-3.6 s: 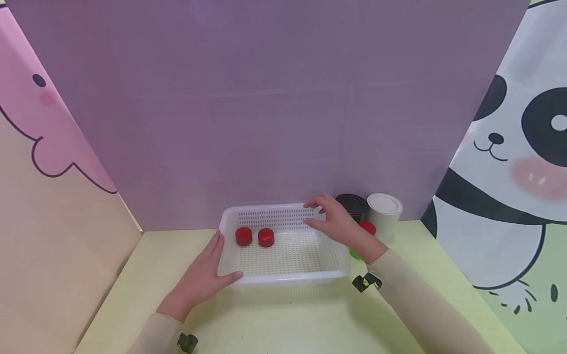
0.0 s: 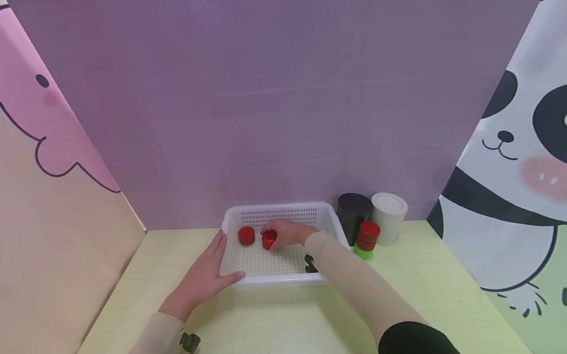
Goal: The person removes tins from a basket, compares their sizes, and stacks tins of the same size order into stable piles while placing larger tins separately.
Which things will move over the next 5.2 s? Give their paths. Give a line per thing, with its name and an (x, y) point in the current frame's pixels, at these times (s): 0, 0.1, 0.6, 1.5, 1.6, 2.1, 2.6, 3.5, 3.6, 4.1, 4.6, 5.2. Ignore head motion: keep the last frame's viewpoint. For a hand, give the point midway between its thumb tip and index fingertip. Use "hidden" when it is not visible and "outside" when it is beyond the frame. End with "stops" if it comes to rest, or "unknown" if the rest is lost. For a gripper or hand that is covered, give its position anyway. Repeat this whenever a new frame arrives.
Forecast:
small red tin: (269, 238) (269, 237) (268, 232) (272, 216) (273, 215) (279, 216) (284, 215) (302, 212) (308, 213) (324, 214) (337, 215) (356, 215)
right hand: (277, 240) (277, 240) (278, 236) (277, 219) (277, 218) (285, 216) (291, 215) (311, 213) (317, 214) (332, 213) (344, 215) (362, 213)

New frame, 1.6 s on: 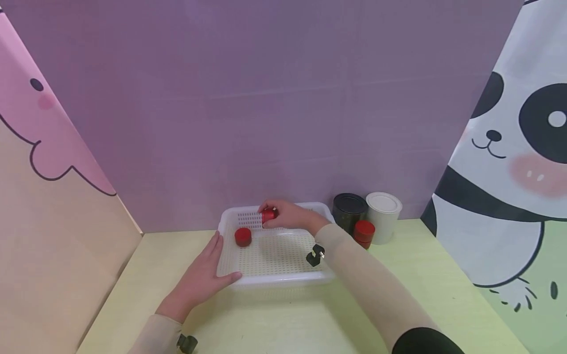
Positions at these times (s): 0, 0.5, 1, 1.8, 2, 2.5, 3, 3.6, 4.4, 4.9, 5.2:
small red tin: (269, 215) (275, 217) (280, 215) (298, 212) (303, 213) (320, 214) (332, 215) (351, 214) (366, 218) stops
right hand: (274, 219) (281, 217) (288, 215) (307, 213) (312, 214) (328, 213) (340, 215) (357, 212) (371, 216) stops

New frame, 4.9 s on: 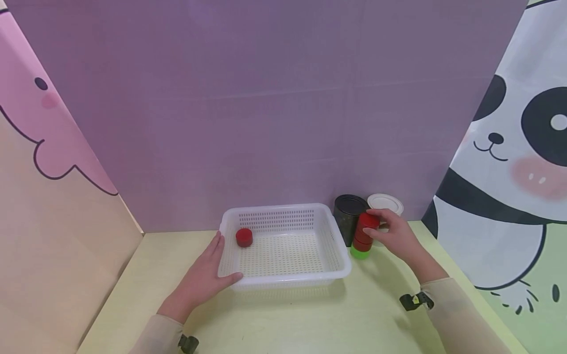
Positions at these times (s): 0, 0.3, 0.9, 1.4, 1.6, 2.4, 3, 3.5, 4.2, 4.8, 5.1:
right hand: (373, 219) (373, 218) (373, 218) (374, 214) (374, 211) (342, 208) (302, 214) (285, 211) (264, 217) (256, 227) (255, 231)

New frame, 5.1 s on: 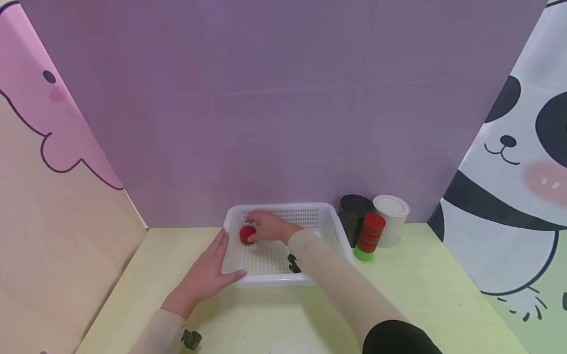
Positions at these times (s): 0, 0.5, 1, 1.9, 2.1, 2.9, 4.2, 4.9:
small red tin: (247, 235) (247, 236) (248, 238) (248, 236) (248, 231) (262, 222) (315, 204) (347, 199)
right hand: (259, 229) (257, 233) (257, 238) (259, 239) (258, 234) (271, 226) (320, 207) (350, 200)

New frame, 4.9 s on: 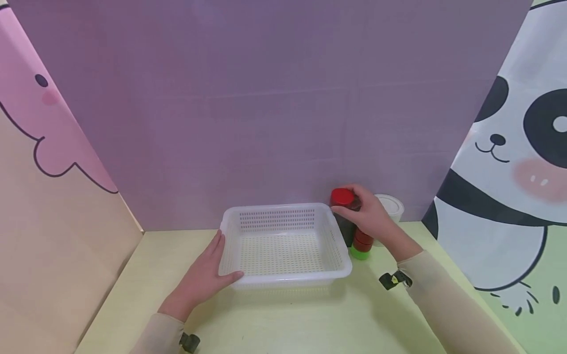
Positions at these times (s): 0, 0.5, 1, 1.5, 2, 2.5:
small red tin: (342, 199) (361, 201) (372, 207) (375, 211) stops
right hand: (345, 200) (363, 200) (374, 206) stops

